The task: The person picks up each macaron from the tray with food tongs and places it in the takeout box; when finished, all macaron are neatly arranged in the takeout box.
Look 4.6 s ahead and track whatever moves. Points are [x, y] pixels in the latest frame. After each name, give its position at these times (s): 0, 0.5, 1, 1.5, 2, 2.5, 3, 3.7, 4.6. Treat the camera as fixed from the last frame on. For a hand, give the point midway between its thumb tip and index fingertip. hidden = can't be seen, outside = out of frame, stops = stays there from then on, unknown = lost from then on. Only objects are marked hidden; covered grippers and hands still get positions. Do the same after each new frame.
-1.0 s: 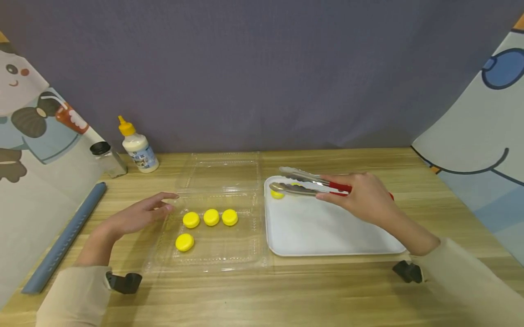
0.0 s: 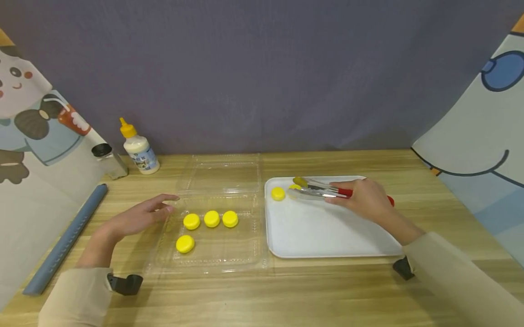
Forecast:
metal tongs with red handles: [338, 192] [336, 194] [341, 195] [340, 197] [341, 194] [319, 198] [282, 211] [255, 222] [254, 220]
yellow macaron: [296, 191] [295, 191] [299, 191] [299, 192] [297, 186] [271, 195] [233, 217] [210, 235] [211, 241]
right hand: [332, 194] [329, 196] [333, 197] [333, 200] [333, 196] [310, 201] [272, 217] [243, 230] [242, 228]

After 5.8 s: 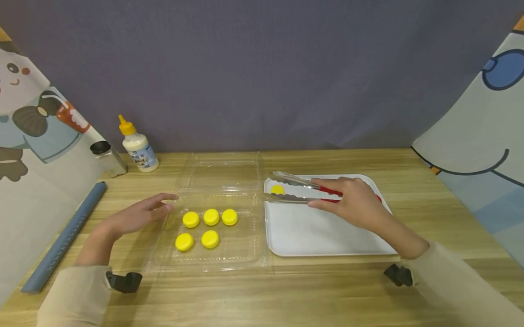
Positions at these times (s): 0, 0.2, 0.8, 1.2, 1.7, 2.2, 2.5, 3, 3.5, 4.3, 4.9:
metal tongs with red handles: [322, 193] [324, 192] [323, 191] [320, 192] [321, 193] [323, 188] [313, 197] [294, 211] [289, 207] [277, 197] [277, 204]
yellow macaron: [278, 192] [278, 192] [278, 192] [278, 192] [277, 190] [272, 184] [258, 197] [241, 224] [241, 220] [241, 219] [239, 228]
right hand: [314, 194] [318, 193] [316, 194] [314, 196] [314, 196] [315, 191] [303, 200] [285, 216] [280, 214] [271, 213] [268, 218]

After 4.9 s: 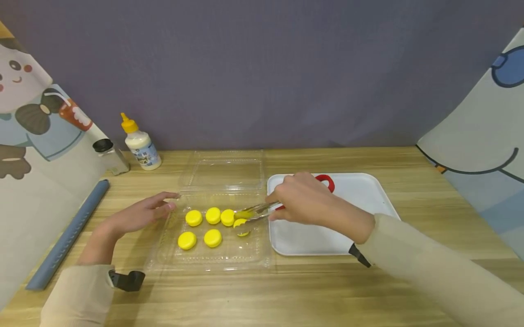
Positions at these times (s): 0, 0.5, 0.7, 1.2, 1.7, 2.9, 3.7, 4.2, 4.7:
metal tongs with red handles: [281, 203] [276, 217] [275, 219] [269, 222] [272, 223] [338, 190] [409, 200] [426, 210] [425, 215]
yellow macaron: [242, 227] [235, 237] [232, 237] stops
right hand: [271, 217] [266, 228] [265, 229] [259, 230] [261, 230] [335, 190] [411, 191] [430, 202] [424, 216]

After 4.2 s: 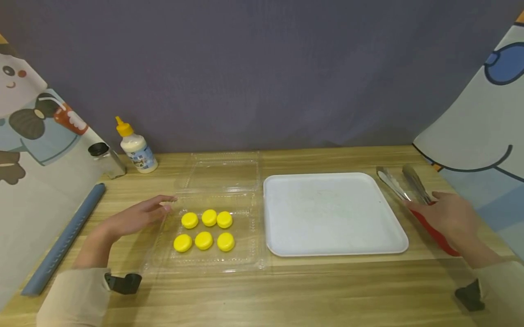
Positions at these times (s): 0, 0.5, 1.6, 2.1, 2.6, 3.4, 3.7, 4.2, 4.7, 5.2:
left hand: [175, 204] [174, 205] [174, 205] [174, 204] [171, 206] [167, 210] [166, 211] [168, 211] [169, 211] [167, 216]
right hand: [426, 201] [420, 214] [420, 216] [419, 206] [384, 168] [299, 160] [278, 167] [263, 172] [261, 167] [259, 156]

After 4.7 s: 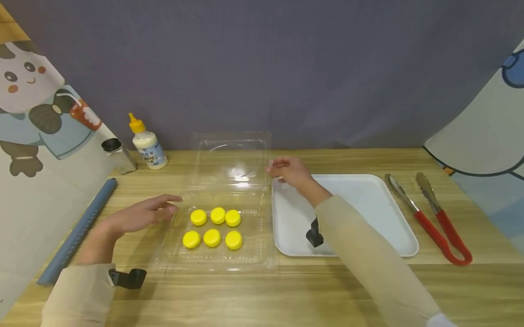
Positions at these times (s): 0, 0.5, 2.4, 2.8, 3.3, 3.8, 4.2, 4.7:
clear plastic hinged takeout box: [221, 213] [220, 209] [215, 223] stops
right hand: [270, 166] [268, 156] [274, 227] [271, 239] [273, 250] [276, 271] [275, 271] [270, 277]

